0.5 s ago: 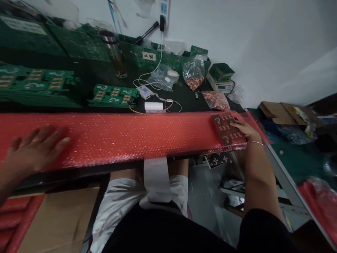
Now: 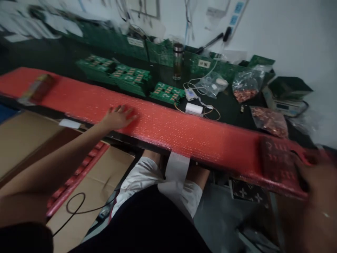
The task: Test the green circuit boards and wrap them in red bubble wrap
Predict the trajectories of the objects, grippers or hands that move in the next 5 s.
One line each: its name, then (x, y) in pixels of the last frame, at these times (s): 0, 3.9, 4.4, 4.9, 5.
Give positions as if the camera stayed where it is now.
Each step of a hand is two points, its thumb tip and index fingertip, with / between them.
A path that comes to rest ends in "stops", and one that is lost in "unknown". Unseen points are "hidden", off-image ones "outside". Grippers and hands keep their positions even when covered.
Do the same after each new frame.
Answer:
green circuit board panel: hidden hidden (164, 123) (168, 128) (169, 128)
right hand: (285, 151)/(302, 160) (186, 133)/(194, 130) (168, 125)/(175, 121) (153, 134)/(162, 124) (155, 134)/(164, 124)

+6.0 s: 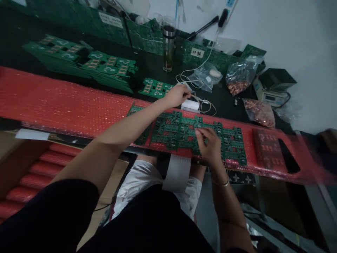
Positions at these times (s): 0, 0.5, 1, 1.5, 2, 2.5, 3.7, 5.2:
thin test cable with plug: (198, 130) (274, 106) (252, 125) (240, 124) (238, 126) (237, 125) (243, 125) (241, 147)
left hand: (190, 99)/(190, 101) (242, 146)/(244, 131) (222, 161)/(228, 148) (221, 160)/(225, 146) (191, 149)/(194, 139) (180, 162)/(181, 160) (234, 132)/(235, 135) (217, 143)/(220, 138)
right hand: (197, 130)/(194, 127) (272, 105)/(273, 105) (254, 126)/(254, 123) (241, 124)/(241, 127) (237, 126)/(239, 128) (238, 128)/(239, 128) (248, 123)/(246, 126) (243, 149)/(243, 151)

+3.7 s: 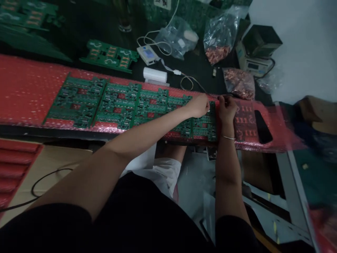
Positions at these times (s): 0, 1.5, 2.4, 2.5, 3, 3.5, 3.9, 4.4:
thin test cable with plug: (217, 99) (213, 125) (211, 124) (212, 124) (212, 124) (219, 117) stops
left hand: (204, 108)/(206, 111) (179, 121)/(185, 115) (143, 145)/(146, 146) (143, 145)/(145, 147) (143, 147)/(145, 148) (209, 132)/(209, 135) (210, 133)/(209, 135) (210, 141)/(210, 139)
right hand: (221, 96)/(219, 100) (213, 126)/(215, 128) (211, 127)/(215, 129) (211, 127)/(215, 129) (212, 126)/(215, 128) (223, 114)/(221, 119) stops

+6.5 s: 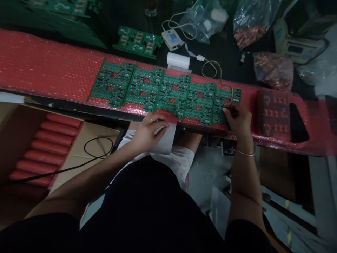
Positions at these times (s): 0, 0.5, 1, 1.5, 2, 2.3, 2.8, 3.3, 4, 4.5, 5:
thin test cable with plug: (226, 108) (231, 103) (232, 104) (231, 90) (211, 79) (211, 80) (209, 80) (209, 80) (212, 81) (211, 80) (213, 92)
right hand: (223, 109)/(224, 108) (233, 105)/(232, 104) (232, 105)/(231, 105) (235, 86)/(233, 85) (209, 78)/(210, 83) (206, 80)/(209, 83) (207, 80)/(209, 82) (207, 80)/(209, 82) (214, 74)/(214, 80) (213, 75)/(212, 80) (213, 91)/(213, 95)

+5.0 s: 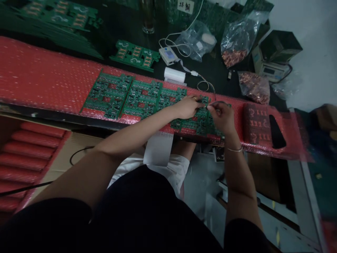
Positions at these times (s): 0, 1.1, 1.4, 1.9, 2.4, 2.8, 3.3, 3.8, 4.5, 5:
thin test cable with plug: (207, 105) (201, 117) (201, 116) (200, 117) (200, 118) (200, 114) (194, 112) (193, 112) (192, 113) (197, 110)
left hand: (195, 109)/(204, 107) (167, 139)/(170, 138) (168, 140)/(169, 142) (197, 129)/(198, 131) (199, 131)/(200, 129) (198, 137)/(200, 133) (168, 138)/(170, 137) (170, 140)/(172, 139) (185, 104)/(188, 108) (187, 105)/(190, 108)
right hand: (208, 105)/(207, 107) (200, 119)/(201, 119) (200, 119)/(201, 119) (201, 118)/(200, 119) (201, 118)/(200, 119) (201, 115)/(200, 116) (194, 115)/(191, 114) (193, 115)/(191, 112) (192, 114)/(190, 112) (197, 112)/(197, 111)

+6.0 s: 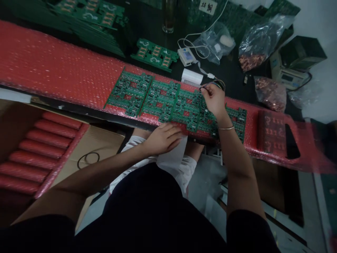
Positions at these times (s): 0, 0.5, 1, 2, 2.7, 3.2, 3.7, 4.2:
thin test cable with plug: (201, 88) (198, 88) (198, 89) (198, 88) (197, 89) (196, 90) (195, 110) (193, 114)
left hand: (181, 139)/(184, 134) (167, 146)/(175, 139) (166, 141)/(170, 136) (166, 136)/(167, 138) (194, 97)/(194, 101) (192, 101)/(196, 101) (185, 104)/(194, 97) (165, 135)/(169, 134)
right hand: (201, 87)/(201, 90) (196, 89)/(198, 91) (194, 89)/(197, 91) (195, 89)/(197, 91) (197, 89)/(197, 92) (198, 90)/(196, 92) (197, 110)/(197, 111) (193, 115)/(193, 116)

